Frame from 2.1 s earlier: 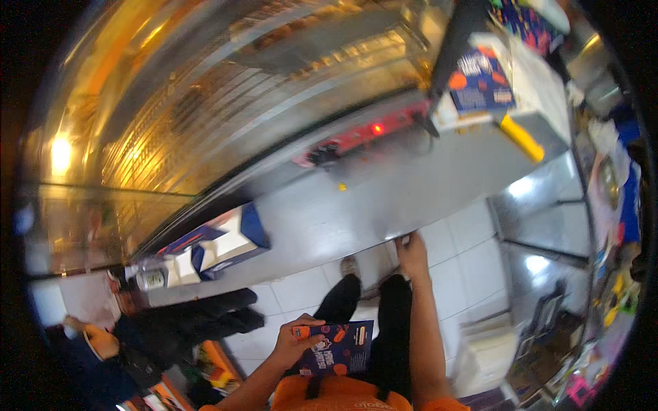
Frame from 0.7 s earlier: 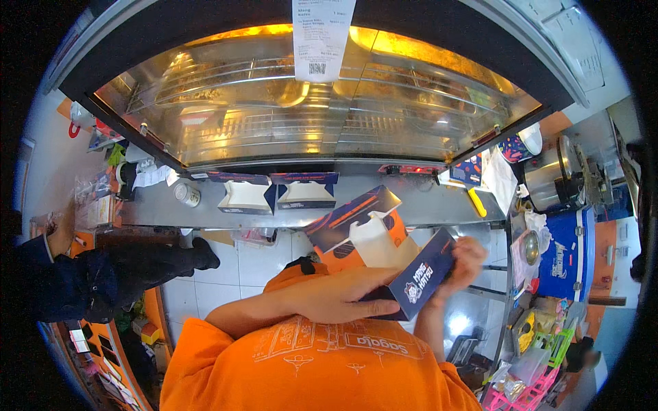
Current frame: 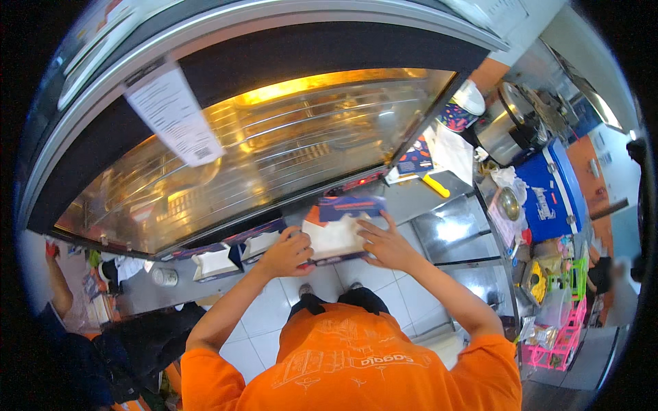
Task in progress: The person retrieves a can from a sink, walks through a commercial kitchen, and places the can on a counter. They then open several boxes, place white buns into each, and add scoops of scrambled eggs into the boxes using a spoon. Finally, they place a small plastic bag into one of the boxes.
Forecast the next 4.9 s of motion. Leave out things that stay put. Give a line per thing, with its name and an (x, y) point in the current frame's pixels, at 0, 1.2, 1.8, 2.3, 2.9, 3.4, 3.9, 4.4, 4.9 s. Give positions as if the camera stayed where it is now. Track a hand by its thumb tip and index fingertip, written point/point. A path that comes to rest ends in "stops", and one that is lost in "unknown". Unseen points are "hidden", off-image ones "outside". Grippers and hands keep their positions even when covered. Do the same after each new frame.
blue cooler lid: (568, 185) (568, 185) (575, 179) (577, 160) stops
white paper-wrapped bun: hidden hidden hidden (561, 182) (541, 202) (539, 210) (544, 205) (565, 163) (537, 177)
white paper-wrapped bun: hidden hidden hidden (544, 204) (544, 204) (544, 204) (547, 208) (546, 196) (545, 179)
left hand: (311, 268)/(308, 254) (478, 191)/(484, 188) (526, 118)/(525, 109) (528, 124)/(524, 114) (514, 118)/(505, 104) (518, 119)/(511, 104) (556, 168)/(557, 161) (568, 163)/(559, 158) (532, 165)/(531, 180)
right hand: (366, 260)/(369, 249) (562, 204)/(569, 199) (569, 194)/(571, 186) (597, 151)/(602, 151) (537, 211)/(533, 204) (536, 223)/(530, 212) (541, 213)/(535, 206) (572, 175)/(563, 173) (542, 233)/(538, 228)

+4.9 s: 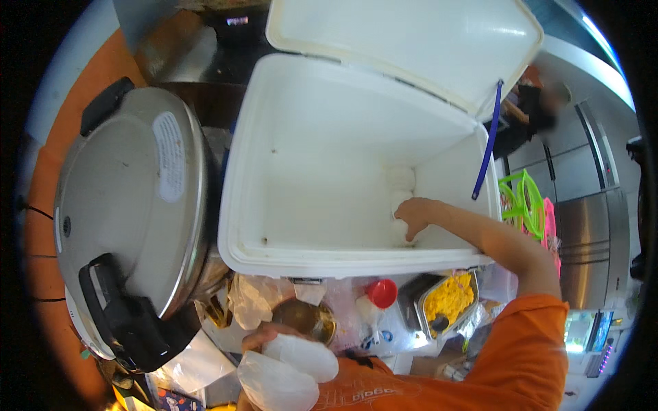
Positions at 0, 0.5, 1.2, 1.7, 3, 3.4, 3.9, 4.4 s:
blue cooler lid: (406, 46) outside (434, 49) (353, 189) hidden hidden (417, 214) (417, 214)
white paper-wrapped bun: (403, 228) hidden (551, 24) hidden outside outside outside outside
white paper-wrapped bun: (278, 384) (275, 363) outside outside outside outside outside outside
white paper-wrapped bun: (305, 358) (307, 362) outside outside hidden outside outside outside
left hand: (246, 342)/(283, 330) (268, 349)/(289, 307) outside/(287, 380) outside outside outside outside outside

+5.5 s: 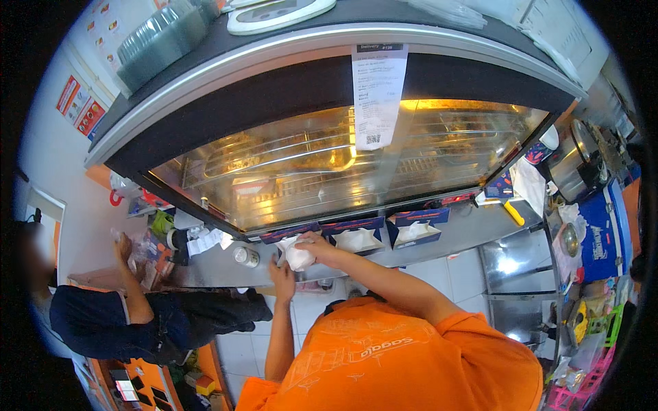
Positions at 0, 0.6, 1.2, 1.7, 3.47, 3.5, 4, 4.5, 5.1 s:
left hand: (292, 266)/(285, 255) (298, 271)/(273, 260) (400, 260)/(401, 258) (530, 289)/(526, 290) (566, 313)/(565, 313) stops
right hand: (294, 245)/(296, 240) (287, 262)/(287, 246) (438, 278)/(437, 278) (543, 314)/(542, 313) (572, 322)/(571, 326) (573, 323)/(572, 327) (570, 319)/(572, 320) (571, 323)/(570, 327) (573, 319)/(574, 321)

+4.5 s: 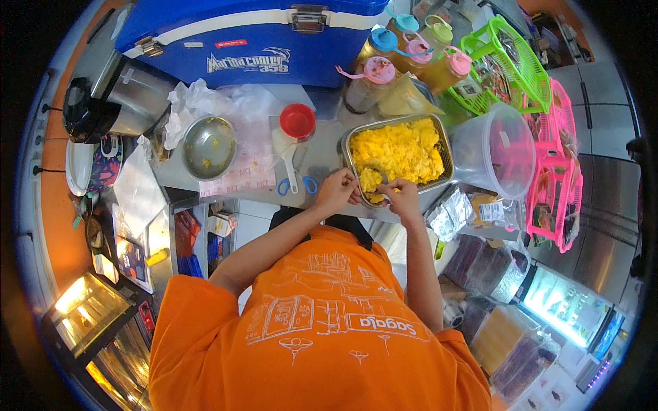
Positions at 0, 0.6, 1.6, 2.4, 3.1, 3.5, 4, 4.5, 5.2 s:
black measuring scoop: (372, 180) (372, 180) (338, 207) (160, 360) (162, 352) (164, 354) (163, 350) (164, 355) (167, 356)
left hand: (356, 181)/(354, 183) (355, 179)/(354, 180) (298, 218)/(298, 212) (177, 322)/(173, 327) stops
right hand: (380, 186)/(386, 192) (371, 188)/(378, 188) (366, 184)/(378, 187) (166, 334)/(166, 332) (170, 326)/(168, 324) (170, 328)/(168, 325) (168, 326)/(167, 322) (169, 329)/(166, 326) (175, 331)/(172, 329)

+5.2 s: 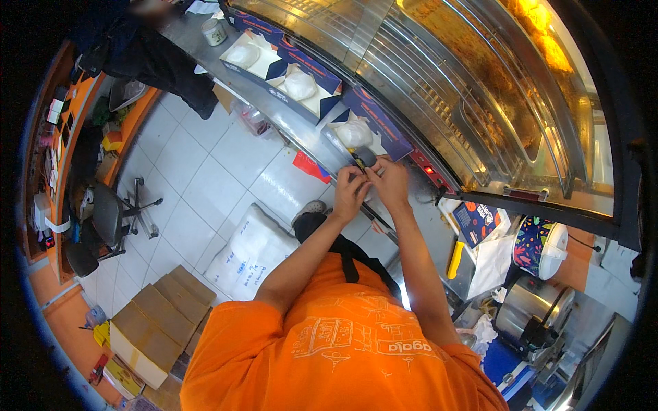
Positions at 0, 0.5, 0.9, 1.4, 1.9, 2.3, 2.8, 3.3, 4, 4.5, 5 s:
black measuring scoop: (365, 157) (374, 161) (334, 136) (328, 103) (328, 108) (369, 206) outside (388, 404) (387, 397) (388, 403) (393, 397)
left hand: (367, 185)/(366, 178) (369, 189)/(368, 181) (316, 133)/(310, 114) (320, 143)/(325, 131) (302, 131)/(302, 111) (290, 111)/(295, 92) (382, 257)/(386, 255) (387, 391)/(384, 389) (385, 392)/(385, 390) (388, 390)/(387, 388) (390, 387)/(388, 387)
right hand: (368, 171)/(374, 172) (386, 169)/(391, 175) (345, 147)/(349, 156) (325, 118)/(331, 118) (322, 125)/(327, 128) (355, 225)/(359, 231) outside (382, 404)/(380, 407) (384, 400)/(379, 401) (383, 406)/(378, 407) (387, 398)/(384, 400)

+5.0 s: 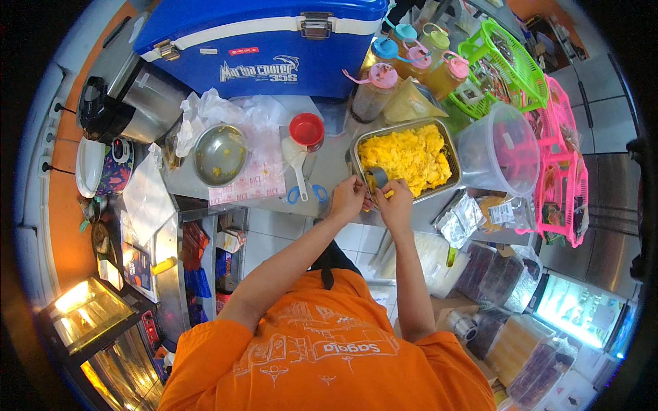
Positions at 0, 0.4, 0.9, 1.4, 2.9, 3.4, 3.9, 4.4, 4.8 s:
black measuring scoop: (377, 177) (381, 177) (391, 173) (201, 301) (270, 255) (392, 182) (384, 189) (402, 174) (380, 178)
left hand: (365, 185)/(365, 188) (375, 180)/(363, 190) (335, 201)/(335, 210) (211, 346)/(213, 348) (243, 300)/(241, 300) (371, 188)/(369, 190) stops
right hand: (379, 191)/(386, 193) (390, 183)/(396, 189) (403, 182)/(410, 188) (207, 298)/(209, 294) (280, 275)/(287, 275) (392, 198)/(398, 198) (390, 192)/(396, 195) (411, 180)/(416, 186) (381, 195)/(387, 193)

